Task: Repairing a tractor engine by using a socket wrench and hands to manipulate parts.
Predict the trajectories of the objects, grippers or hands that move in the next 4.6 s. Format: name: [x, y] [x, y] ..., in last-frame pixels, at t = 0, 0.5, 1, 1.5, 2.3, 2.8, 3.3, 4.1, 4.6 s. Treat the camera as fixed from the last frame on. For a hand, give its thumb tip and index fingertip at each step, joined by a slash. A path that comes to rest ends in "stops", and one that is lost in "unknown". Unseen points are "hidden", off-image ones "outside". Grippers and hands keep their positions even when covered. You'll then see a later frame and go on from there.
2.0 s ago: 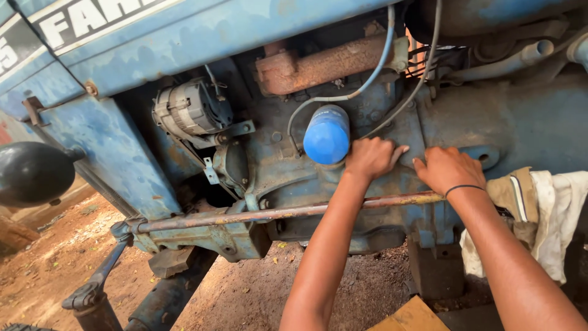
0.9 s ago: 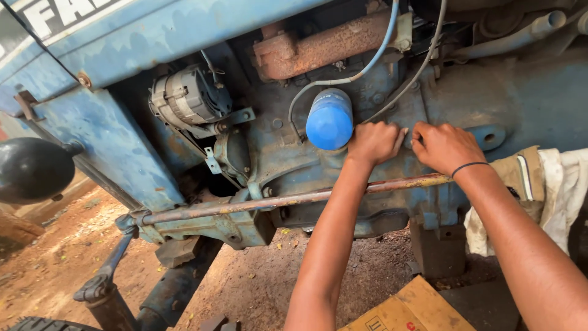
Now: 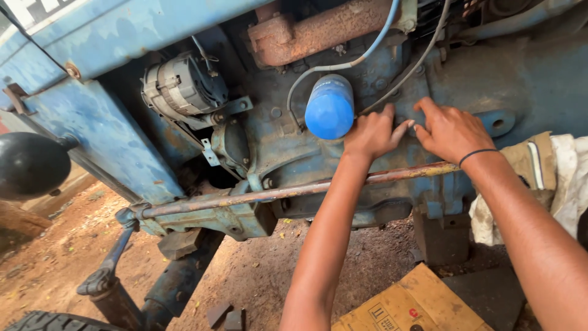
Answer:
long dark metal socket: hidden [400, 130] [412, 122] [415, 117] [418, 111] [421, 111] [423, 110] hidden hidden
left hand: [409, 120]/[390, 122] [384, 143]/[382, 136] [383, 126]/[381, 103] [396, 128]/[391, 111] [396, 119]/[394, 89] [391, 111]/[394, 88] [394, 115]/[393, 87] [404, 121]/[393, 91] [406, 118]/[400, 90]
right hand: [418, 129]/[421, 111] [399, 134]/[392, 126] [399, 130]/[399, 115] [407, 125]/[406, 114] [410, 122]/[411, 111] [426, 125]/[427, 121] [419, 114]/[424, 113] [416, 118]/[416, 109] [431, 121]/[431, 116]

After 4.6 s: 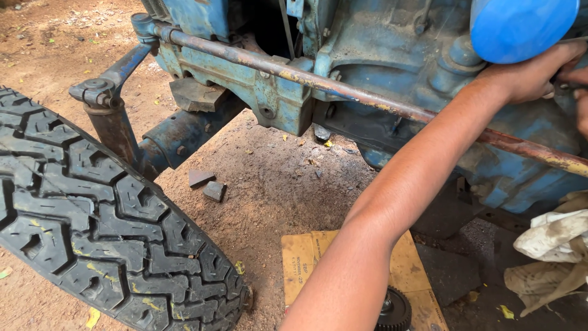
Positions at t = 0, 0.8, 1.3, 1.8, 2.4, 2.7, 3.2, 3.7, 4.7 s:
long dark metal socket: hidden hidden [560, 78] [558, 80] [563, 78] [562, 79] [569, 74] [562, 126] [539, 324]
left hand: [553, 88]/[587, 47] [560, 80]/[568, 65] [555, 82]/[561, 63] [551, 85]/[569, 55] [551, 87]/[556, 66] [555, 90]/[552, 69] [565, 77]/[559, 61] [584, 82]/[581, 79] outside/[543, 326]
right hand: [559, 106]/[560, 100] [555, 85]/[547, 88] [563, 95]/[557, 90] [567, 83]/[560, 81] [573, 82]/[566, 75] [576, 82]/[571, 79] [558, 112]/[558, 104] [567, 108]/[563, 106] outside/[534, 323]

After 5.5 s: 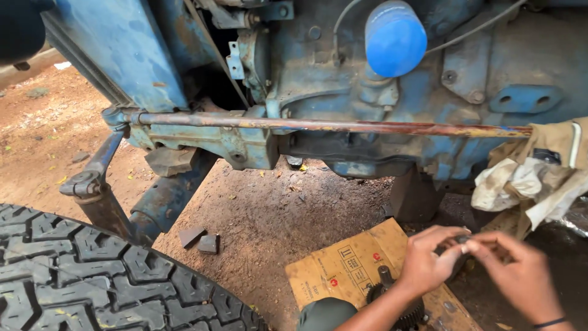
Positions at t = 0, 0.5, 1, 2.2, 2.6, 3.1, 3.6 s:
long dark metal socket: [462, 240] [449, 74] [466, 77] [461, 74] [459, 68] [473, 67] hidden
short dark metal socket: hidden [458, 245] [464, 249] [472, 252] [471, 250] [471, 252] [474, 257]
left hand: [465, 250]/[467, 232] [456, 245]/[458, 237] [466, 259]/[467, 249] [472, 265]/[474, 250] [473, 263]/[474, 249] [474, 265]/[475, 253] [474, 266]/[475, 255]
right hand: [475, 242]/[478, 238] [436, 81]/[438, 73] [459, 83]/[459, 79] [460, 78]/[459, 71] [455, 73]/[456, 69] [463, 68]/[462, 69] unknown

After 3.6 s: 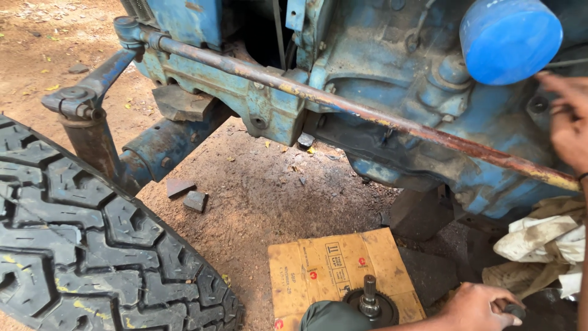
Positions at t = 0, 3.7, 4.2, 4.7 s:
short dark metal socket: [514, 311] [506, 288] [494, 281] [473, 256]
left hand: [513, 321]/[516, 308] [508, 303]/[508, 291] [497, 296]/[497, 281] [483, 269]/[481, 258]

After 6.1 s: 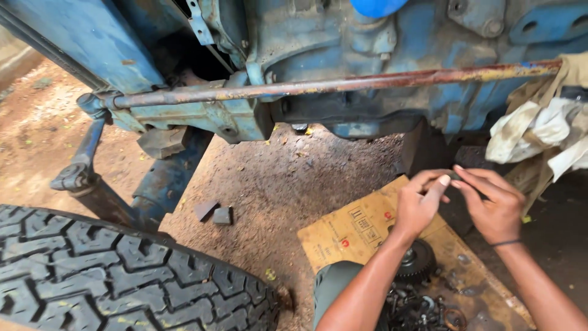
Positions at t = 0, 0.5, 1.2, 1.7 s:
long dark metal socket: [457, 176] [467, 98] outside [456, 0]
left hand: [440, 179]/[441, 175] [451, 175]/[456, 178] [467, 207]/[465, 209] [485, 240]/[483, 236]
right hand: [456, 185]/[457, 170] [524, 6]/outside outside [461, 10]/outside

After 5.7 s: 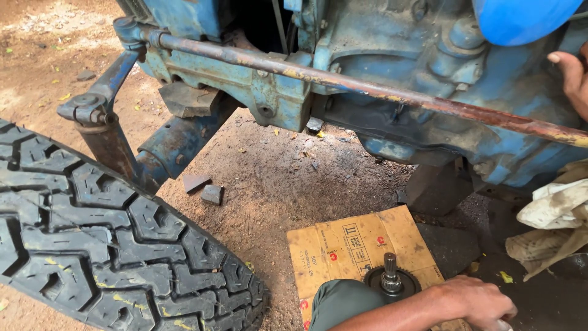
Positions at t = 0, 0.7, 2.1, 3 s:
left hand: outside/[503, 323] outside/[498, 321] outside/[480, 330] [455, 322]/[449, 317]
right hand: [539, 95]/[557, 104] [543, 65]/[570, 73] [560, 70]/[585, 66] outside

